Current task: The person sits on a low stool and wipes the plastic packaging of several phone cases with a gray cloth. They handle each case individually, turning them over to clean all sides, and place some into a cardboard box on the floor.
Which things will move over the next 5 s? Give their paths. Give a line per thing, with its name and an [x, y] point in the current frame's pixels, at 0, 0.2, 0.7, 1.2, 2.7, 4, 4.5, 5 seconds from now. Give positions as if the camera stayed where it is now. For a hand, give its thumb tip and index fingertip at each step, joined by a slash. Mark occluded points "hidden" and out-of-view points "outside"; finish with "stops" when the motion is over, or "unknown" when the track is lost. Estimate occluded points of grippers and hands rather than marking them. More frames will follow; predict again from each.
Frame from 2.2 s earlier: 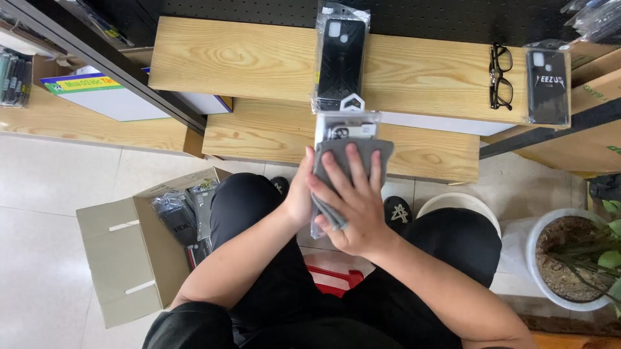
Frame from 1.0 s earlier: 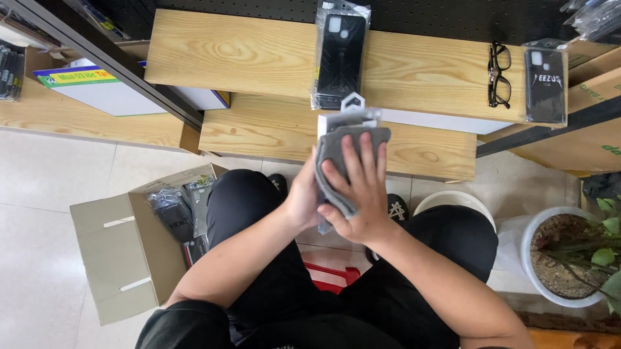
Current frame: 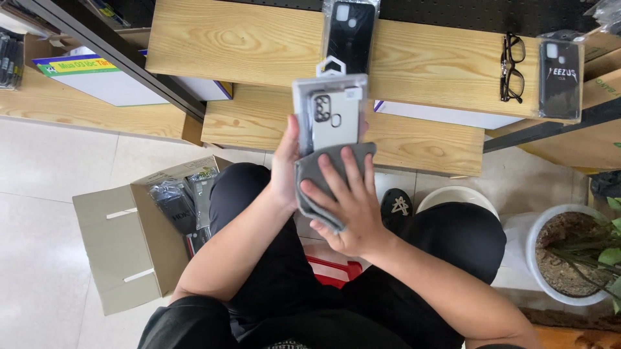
clear phone case in IRIS retail box: [332, 141] [305, 123] [325, 139] [338, 153] [342, 151] [285, 112] [363, 156] [289, 108]
gray cloth: [332, 182] [319, 191] [347, 165] [418, 133] [411, 146] [359, 194] [411, 160] [366, 179]
left hand: [288, 114]/[345, 107] [256, 98]/[316, 82] [282, 114]/[340, 103] [312, 124]/[356, 124] [321, 127]/[335, 112] [240, 103]/[259, 92] [325, 143]/[345, 135] [237, 111]/[284, 71]
right hand: [311, 226]/[299, 184] [307, 236]/[289, 199] [346, 174]/[346, 138] [445, 109]/[448, 111] [427, 142]/[429, 105] [366, 199]/[351, 162] [436, 144]/[405, 111] [401, 169]/[388, 144]

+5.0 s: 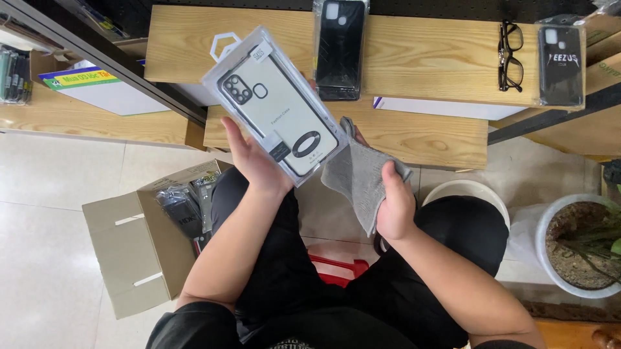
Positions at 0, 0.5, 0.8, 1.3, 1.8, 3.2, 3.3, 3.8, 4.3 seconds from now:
clear phone case in IRIS retail box: [278, 109] [318, 154] [311, 160] [293, 155] [287, 156] [334, 147] [334, 141] [328, 148] [349, 165]
gray cloth: [361, 176] [398, 158] [391, 176] [374, 181] [366, 186] [371, 182] [341, 202] [342, 188] [369, 154]
left hand: [225, 114]/[270, 73] [336, 195]/[292, 90] [345, 209]/[306, 106] [341, 193]/[288, 102] [335, 195]/[287, 98] [325, 141]/[331, 101] [328, 154]/[325, 104] [329, 156]/[315, 113] [351, 175]/[337, 130]
right hand: [395, 164]/[382, 140] [430, 146]/[397, 115] [418, 155]/[384, 119] [399, 162]/[370, 126] [384, 174]/[367, 139] [388, 213]/[370, 161] [349, 235]/[333, 183] [340, 227]/[336, 174] [378, 187]/[366, 139]

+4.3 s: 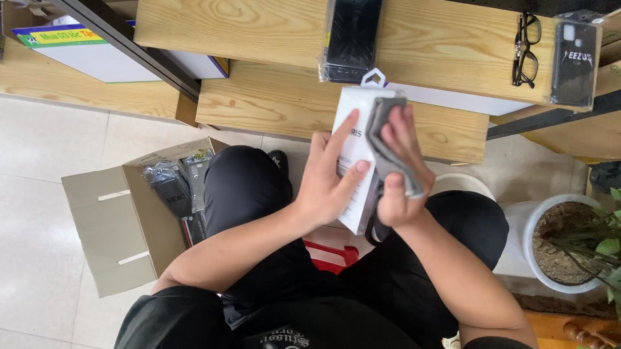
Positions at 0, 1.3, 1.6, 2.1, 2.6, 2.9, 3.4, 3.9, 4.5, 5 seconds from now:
clear phone case in IRIS retail box: [363, 153] [370, 150] [359, 153] [356, 178] [346, 180] [329, 148] [341, 160] [346, 186] [327, 145] [289, 118]
gray cloth: [388, 143] [423, 141] [418, 138] [373, 132] [367, 137] [328, 177] [338, 160] [362, 143] [326, 178] [370, 175]
left hand: [364, 164]/[351, 114] [375, 171]/[356, 115] [351, 159]/[360, 123] [339, 136]/[380, 140] [319, 111]/[361, 112] [285, 94]/[342, 94] [312, 108]/[356, 113] [343, 148]/[385, 144] [281, 99]/[338, 100] [238, 82]/[292, 64]
right hand: [396, 180]/[385, 127] [424, 161]/[423, 101] [431, 137]/[432, 114] [356, 186]/[349, 121] [337, 180]/[348, 123] [309, 229]/[295, 180] [321, 203]/[311, 159] [341, 186]/[336, 135] [303, 229]/[288, 186] [398, 162]/[391, 145]

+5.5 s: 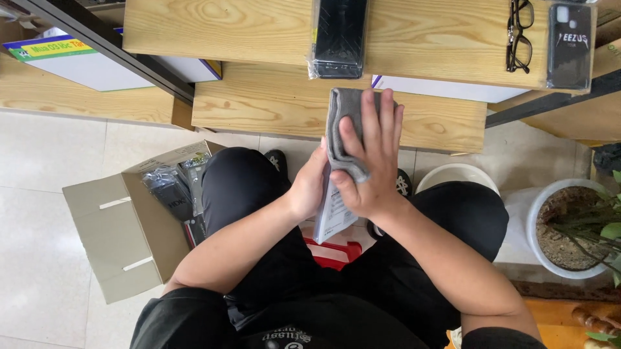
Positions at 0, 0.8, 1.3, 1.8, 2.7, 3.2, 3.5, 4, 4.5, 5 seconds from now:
clear phone case in IRIS retail box: [340, 179] [283, 123] [295, 130] [282, 124] [297, 136] [313, 140] [352, 170] [279, 112] [348, 191] [349, 190]
gray cloth: [355, 128] [325, 192] [332, 196] [357, 190] [341, 197] [392, 155] [391, 130] [357, 190] [372, 142] [369, 140]
left hand: [329, 136]/[362, 133] [228, 87]/[288, 64] [243, 92]/[307, 79] [227, 90]/[284, 64] [244, 127]/[286, 76] [251, 121]/[314, 81] [314, 126]/[364, 117] [212, 78]/[273, 50] [339, 124]/[371, 120] [305, 107]/[360, 121]
right hand: [333, 176]/[342, 117] [321, 229]/[303, 197] [341, 229]/[322, 199] [367, 197]/[351, 174] [360, 192]/[343, 163] [429, 162]/[401, 115] [383, 165]/[389, 109] [363, 181]/[342, 154] [342, 192]/[356, 133] [343, 184]/[356, 126]

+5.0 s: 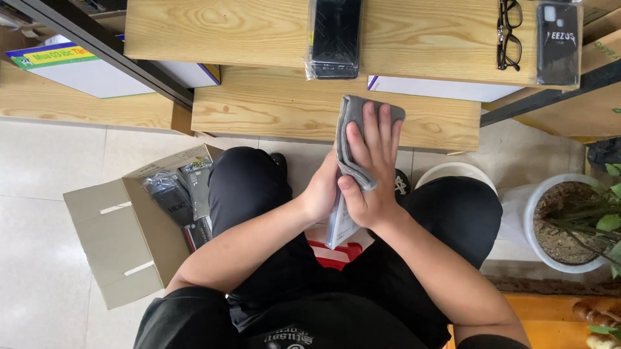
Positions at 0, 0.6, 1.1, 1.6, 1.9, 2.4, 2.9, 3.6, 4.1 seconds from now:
clear phone case in IRIS retail box: [345, 186] [346, 187] [299, 136] [307, 141] [288, 132] [349, 173] [362, 174] [372, 172] [367, 183]
gray cloth: [364, 136] [357, 153] [303, 209] [320, 202] [340, 192] [354, 170] [365, 176] [423, 161] [429, 182]
left hand: [302, 106]/[355, 119] [318, 111]/[362, 125] [258, 90]/[312, 91] [262, 97]/[321, 95] [236, 89]/[300, 78] [342, 168]/[354, 109] [345, 182]/[372, 133] [385, 221]/[376, 132] [390, 223]/[374, 144]
right hand: [340, 180]/[351, 123] [346, 206]/[334, 146] [316, 266]/[281, 231] [316, 244]/[292, 217] [355, 213]/[332, 197] [351, 225]/[349, 160] [351, 234]/[363, 166] [477, 183]/[434, 113] [499, 182]/[426, 137]

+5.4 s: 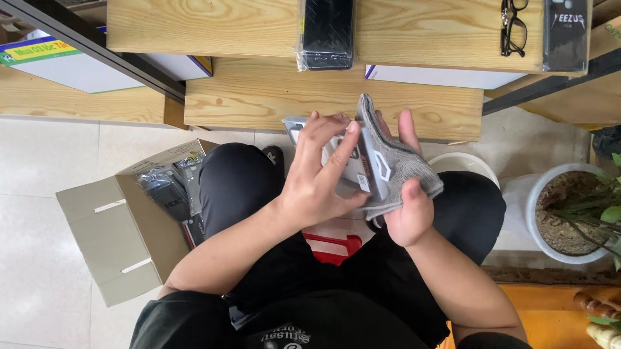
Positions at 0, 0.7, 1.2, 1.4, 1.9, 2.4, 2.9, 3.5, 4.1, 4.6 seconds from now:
clear phone case in IRIS retail box: [340, 155] [307, 129] [299, 140] [298, 142] [293, 137] [292, 140] [304, 158] [344, 160] [353, 182] [348, 161]
gray cloth: [400, 163] [401, 172] [371, 167] [369, 167] [414, 163] [362, 165] [366, 138] [421, 159] [419, 174] [405, 167]
left hand: [363, 179]/[358, 125] [354, 139]/[296, 94] [349, 160]/[308, 117] [352, 161]/[316, 117] [354, 138]/[312, 92] [351, 146]/[304, 92] [364, 167]/[350, 117] [364, 208]/[342, 109] [361, 231]/[331, 109] [379, 199]/[337, 120]
right hand: [412, 184]/[406, 116] [431, 184]/[400, 142] [370, 184]/[365, 147] [366, 183]/[366, 146] [461, 166]/[435, 130] [355, 204]/[346, 160] [356, 181]/[351, 130] [482, 150]/[445, 97] [480, 162]/[417, 131] [430, 181]/[396, 132]

